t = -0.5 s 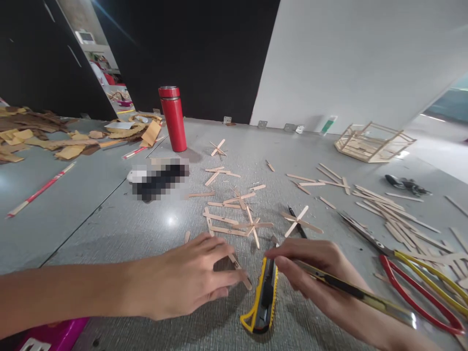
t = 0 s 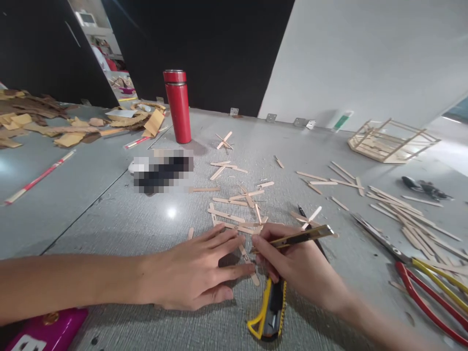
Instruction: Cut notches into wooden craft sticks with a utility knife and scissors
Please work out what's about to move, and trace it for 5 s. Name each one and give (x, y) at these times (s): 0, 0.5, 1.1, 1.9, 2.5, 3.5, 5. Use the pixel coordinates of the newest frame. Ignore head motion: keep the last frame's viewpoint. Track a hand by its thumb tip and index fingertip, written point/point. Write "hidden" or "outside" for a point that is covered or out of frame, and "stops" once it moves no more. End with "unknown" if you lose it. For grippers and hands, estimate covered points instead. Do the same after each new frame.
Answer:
slim metal craft knife: (298, 237) (288, 241) (277, 236) (285, 233) (291, 290) (309, 287) (303, 293)
notched wooden craft stick: (249, 266) (249, 266) (250, 270) (250, 268) (237, 255) (246, 263) (241, 266)
left hand: (233, 293)/(255, 269) (234, 295)/(255, 267) (233, 288)/(254, 266) (234, 287)/(253, 265) (225, 246)/(228, 256) (241, 263)/(242, 270) (236, 273)/(233, 276)
right hand: (250, 235)/(262, 259) (247, 237)/(261, 261) (241, 247)/(257, 259) (244, 235)/(259, 253) (248, 256)/(251, 271) (253, 257)/(270, 287) (249, 266)/(256, 290)

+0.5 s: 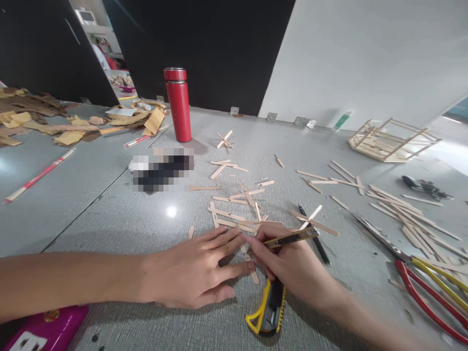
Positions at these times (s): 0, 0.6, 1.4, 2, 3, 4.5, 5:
slim metal craft knife: (289, 239) (278, 235) (286, 231) (292, 288) (310, 284) (304, 291) (301, 283)
notched wooden craft stick: (249, 264) (251, 268) (250, 266) (237, 253) (246, 261) (242, 264) (236, 262)
left hand: (235, 292)/(255, 266) (234, 286)/(254, 264) (235, 285)/(254, 264) (226, 245)/(229, 254) (242, 261)/(243, 268) (237, 271)/(234, 273) (229, 262)/(233, 270)
right hand: (248, 235)/(262, 259) (242, 245)/(258, 258) (245, 234)/(259, 252) (249, 254)/(251, 269) (254, 255)/(271, 284) (250, 264)/(256, 287) (275, 244)/(277, 257)

